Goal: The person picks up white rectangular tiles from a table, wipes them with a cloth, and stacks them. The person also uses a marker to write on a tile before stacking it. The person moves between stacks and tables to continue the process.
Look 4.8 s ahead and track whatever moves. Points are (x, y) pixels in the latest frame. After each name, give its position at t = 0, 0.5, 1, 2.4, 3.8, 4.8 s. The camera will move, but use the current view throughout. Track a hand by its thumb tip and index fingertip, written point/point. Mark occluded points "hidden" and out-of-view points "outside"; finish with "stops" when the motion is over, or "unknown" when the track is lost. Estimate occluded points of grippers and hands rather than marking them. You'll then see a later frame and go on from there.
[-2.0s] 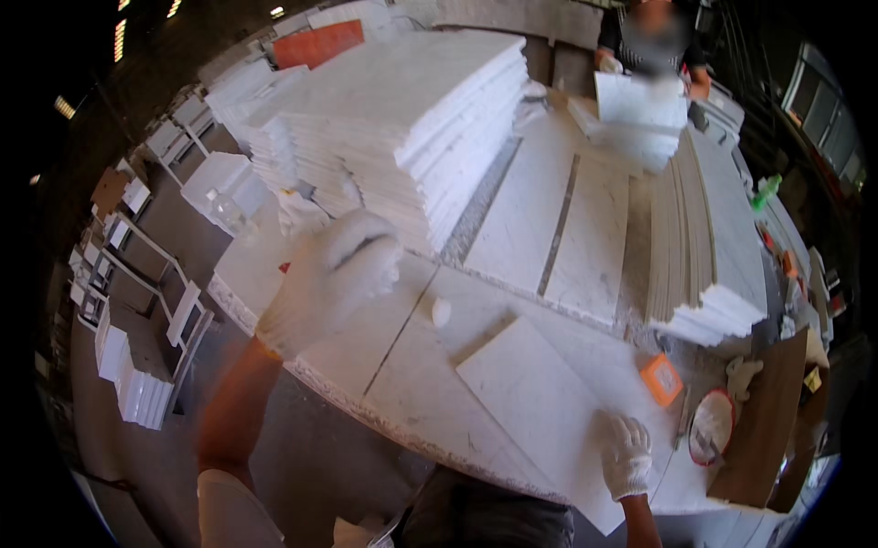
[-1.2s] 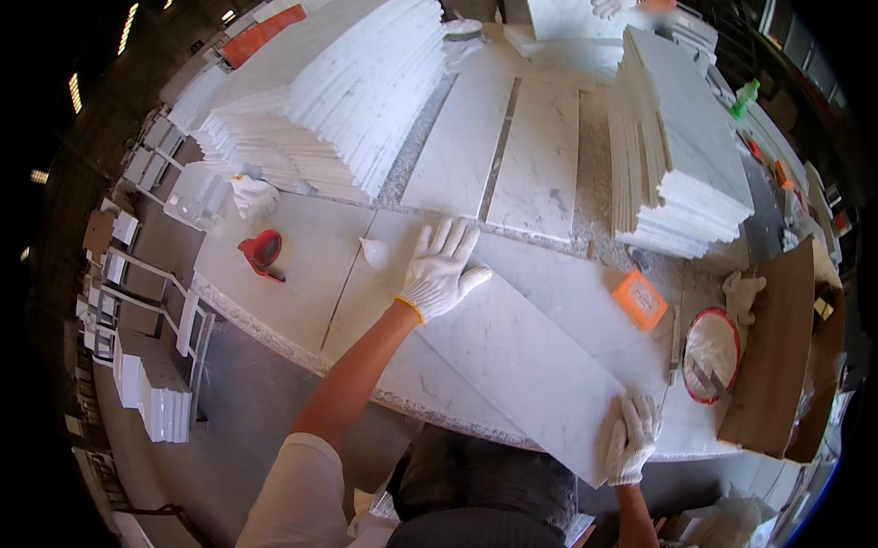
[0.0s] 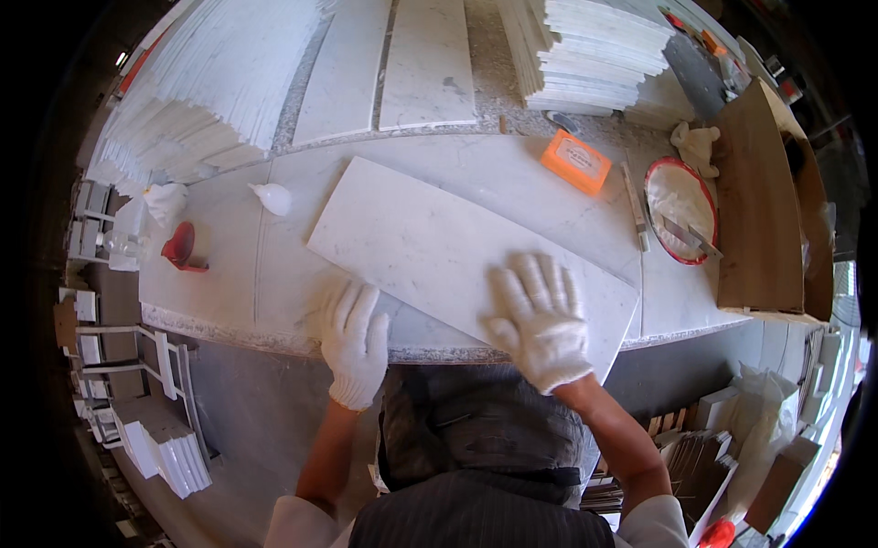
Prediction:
left hand: (376, 318)/(372, 291) (389, 315)/(378, 291) (385, 317)/(377, 293) (444, 335)/(450, 314) (326, 236)/(311, 216) (334, 281)/(315, 260)
right hand: (495, 319)/(509, 268) (468, 364)/(474, 313) (575, 359)/(593, 323) (568, 367)/(579, 331) (627, 321)/(650, 293) (640, 253)/(653, 242)

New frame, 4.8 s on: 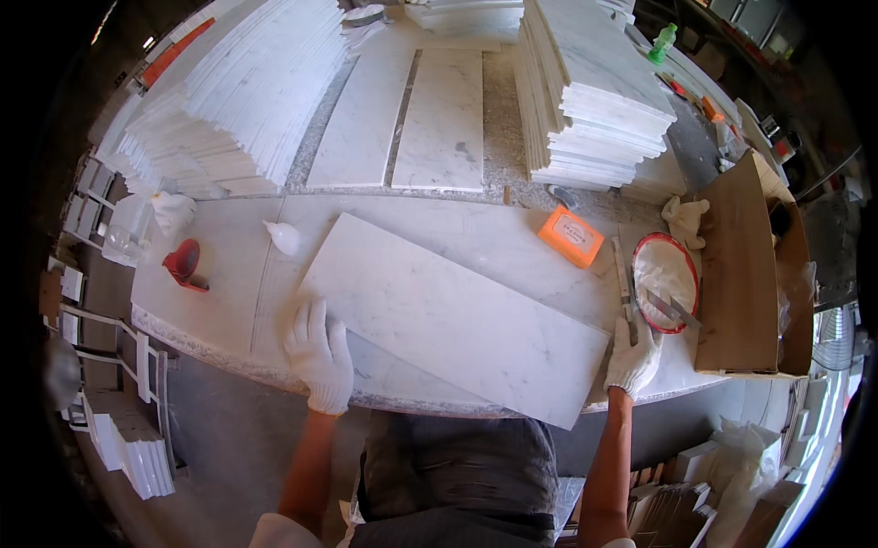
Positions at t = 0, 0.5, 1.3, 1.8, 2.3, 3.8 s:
white paint marker: (623, 282) (619, 295) (499, 422) (555, 441) (600, 430) (596, 367)
left hand: (335, 325)/(320, 302) (335, 328)/(322, 305) (479, 436)/(481, 415) (504, 459)/(496, 443) (543, 482)/(538, 471) (520, 406)/(520, 383)
right hand: (625, 322)/(639, 311) (631, 330)/(637, 324) (506, 458)/(518, 414) (520, 446)/(508, 436) (575, 438)/(549, 447) (566, 354)/(570, 348)

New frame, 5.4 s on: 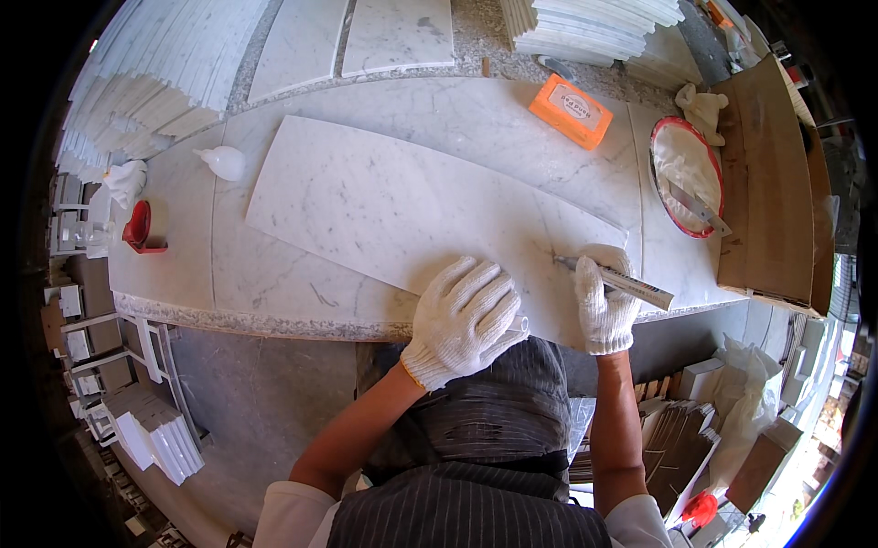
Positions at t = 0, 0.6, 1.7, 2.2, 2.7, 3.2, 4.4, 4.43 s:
white paint marker: (619, 281) (612, 277) (614, 283) (606, 347) (605, 308) (605, 308) (592, 351) (592, 351)
right hand: (579, 263)/(581, 255) (572, 260)/(578, 246) (579, 265)/(582, 253) (571, 317)/(580, 305) (571, 286)/(584, 270) (570, 285)/(584, 268) (557, 339)/(554, 324) (557, 339)/(554, 324)

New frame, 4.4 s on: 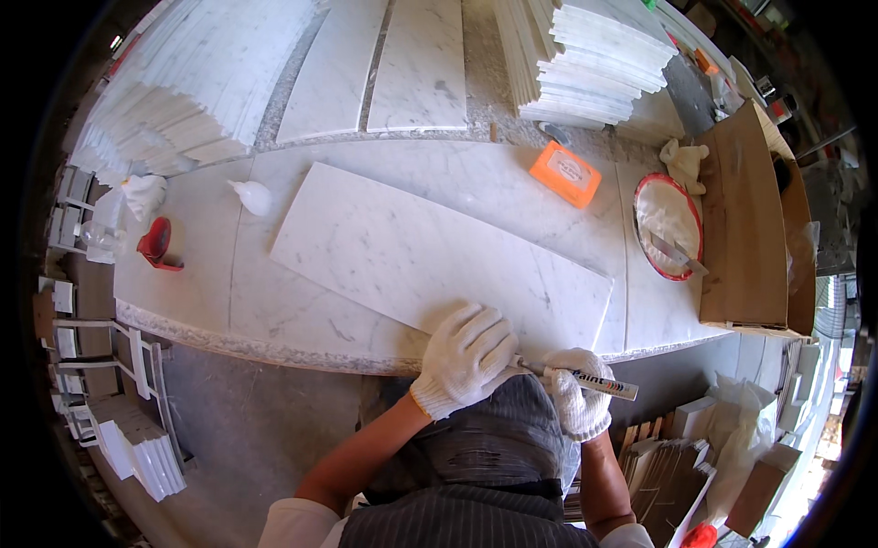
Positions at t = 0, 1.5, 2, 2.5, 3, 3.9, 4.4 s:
white paint marker: (582, 379) (570, 373) (574, 370) (629, 236) (604, 239) stops
left hand: (518, 367)/(515, 340) (512, 400)/(509, 378) (507, 405)/(512, 377) (500, 371)/(509, 349) (484, 334)/(489, 311) (478, 305)/(480, 283) (478, 306)/(480, 283)
right hand: (551, 372)/(548, 361) (552, 374)/(540, 370) (550, 369)/(539, 377) (599, 265)/(618, 253) (559, 342)/(575, 301) (556, 352)/(559, 321) (559, 389)/(556, 362)

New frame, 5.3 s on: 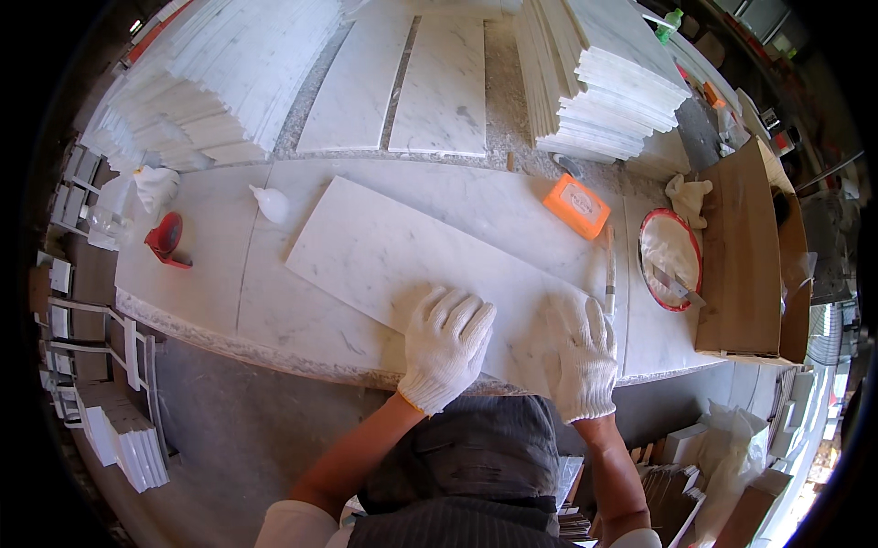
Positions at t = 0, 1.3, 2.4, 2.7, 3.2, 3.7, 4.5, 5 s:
right hand: (550, 357)/(557, 316) (561, 374)/(562, 338) (562, 358)/(559, 328) (586, 366)/(592, 341) (559, 385)/(568, 342) (547, 373)/(548, 324) (529, 331)/(528, 286) (565, 443)/(568, 421)

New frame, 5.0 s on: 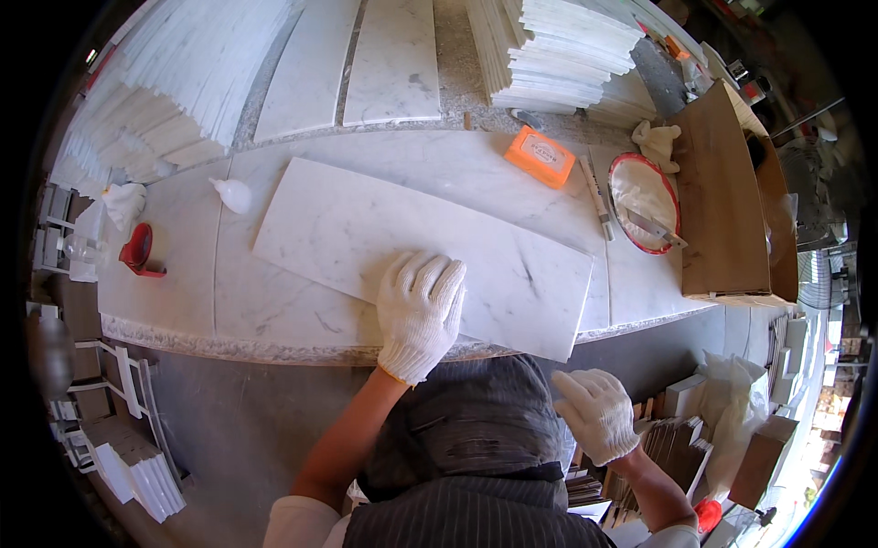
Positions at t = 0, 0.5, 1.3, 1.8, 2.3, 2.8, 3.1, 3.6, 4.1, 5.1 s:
left hand: (460, 286)/(460, 266) (461, 276)/(460, 258) (539, 396)/(551, 380) (526, 382)/(529, 364) (522, 379)/(523, 360) (517, 381)/(517, 362) (510, 377)/(510, 358) (514, 385)/(512, 365) (514, 385)/(515, 363) (329, 258)/(303, 229)
right hand: (560, 402)/(560, 378) (520, 408)/(528, 407) (562, 360)/(584, 316) (489, 240)/(500, 194) (495, 218)/(494, 184) (505, 265)/(507, 217) (458, 418)/(439, 372) (514, 331)/(528, 284) (514, 308)/(523, 268) (567, 369)/(572, 345)

